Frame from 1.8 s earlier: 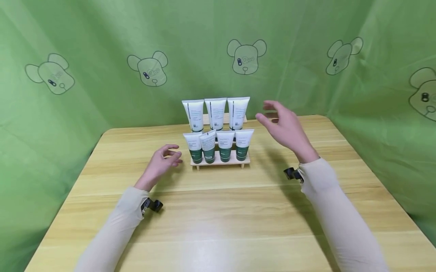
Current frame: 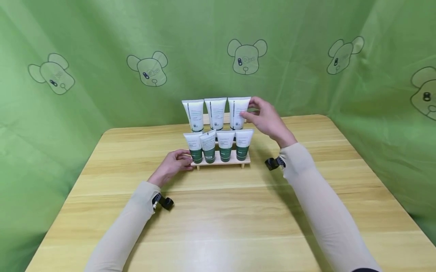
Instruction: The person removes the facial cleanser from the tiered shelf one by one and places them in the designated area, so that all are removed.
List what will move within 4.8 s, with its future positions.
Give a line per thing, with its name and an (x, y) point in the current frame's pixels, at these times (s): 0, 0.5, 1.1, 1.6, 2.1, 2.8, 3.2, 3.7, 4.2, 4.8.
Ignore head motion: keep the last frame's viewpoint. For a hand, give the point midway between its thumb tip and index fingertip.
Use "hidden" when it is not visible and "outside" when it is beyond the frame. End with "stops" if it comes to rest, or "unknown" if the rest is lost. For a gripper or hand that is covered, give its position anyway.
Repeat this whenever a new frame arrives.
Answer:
tall white cleanser tube with green cap: (237, 119) (258, 112) (269, 123) (266, 132) (265, 140) (260, 144) (258, 147) stops
right hand: (252, 111) (274, 103) (289, 110) (284, 119) (281, 125) (270, 134) (269, 137) (270, 141) stops

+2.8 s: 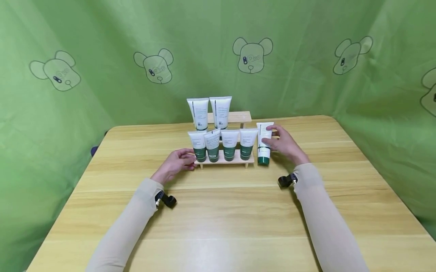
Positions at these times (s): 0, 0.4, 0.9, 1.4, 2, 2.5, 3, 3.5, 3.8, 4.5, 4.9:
right hand: (274, 134) (273, 137) (274, 141) (273, 143) (273, 140) (277, 123) (265, 112) (250, 106) (244, 101) (235, 105) (238, 106)

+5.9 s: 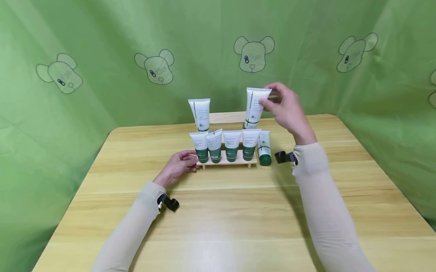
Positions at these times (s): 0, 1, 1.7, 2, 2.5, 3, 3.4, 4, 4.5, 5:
tall white cleanser tube with green cap: (254, 113) (283, 124) (289, 135) (284, 143) (278, 147) (276, 151) (278, 152) (273, 150) stops
right hand: (272, 98) (303, 103) (307, 114) (300, 122) (295, 128) (293, 135) (291, 140) (286, 140) (283, 139) (289, 127)

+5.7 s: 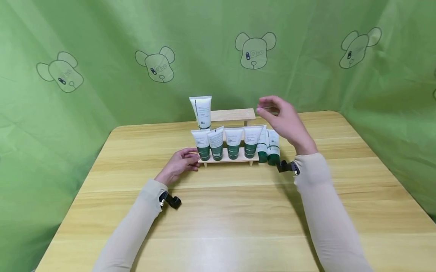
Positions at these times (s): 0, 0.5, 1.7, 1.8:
right hand: (268, 106) (241, 98) (216, 106) (217, 105)

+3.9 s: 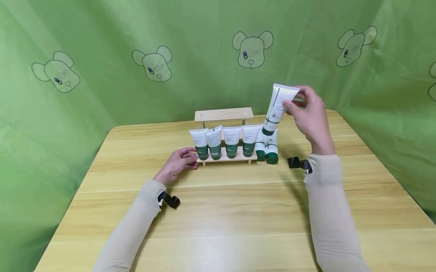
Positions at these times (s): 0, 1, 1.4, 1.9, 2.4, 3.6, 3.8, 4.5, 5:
tall white cleanser tube with green cap: (277, 110) (290, 124) (289, 135) (287, 142) (285, 144) stops
right hand: (296, 96) (311, 109) (307, 121) (301, 128) (298, 133) (291, 117) (280, 123) (264, 136) (265, 135)

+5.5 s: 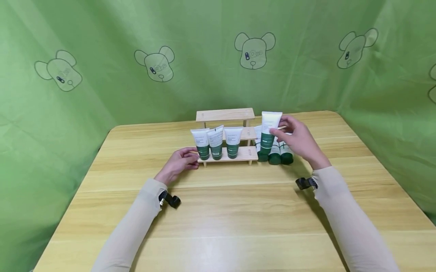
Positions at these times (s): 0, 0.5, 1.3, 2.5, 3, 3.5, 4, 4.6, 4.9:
short white and green cleanser tube: (268, 133) (295, 128) (299, 145) (298, 148) (297, 152) stops
right hand: (282, 127) (309, 121) (312, 136) (315, 136) (315, 120) (307, 110) (271, 124) (250, 138) (247, 141)

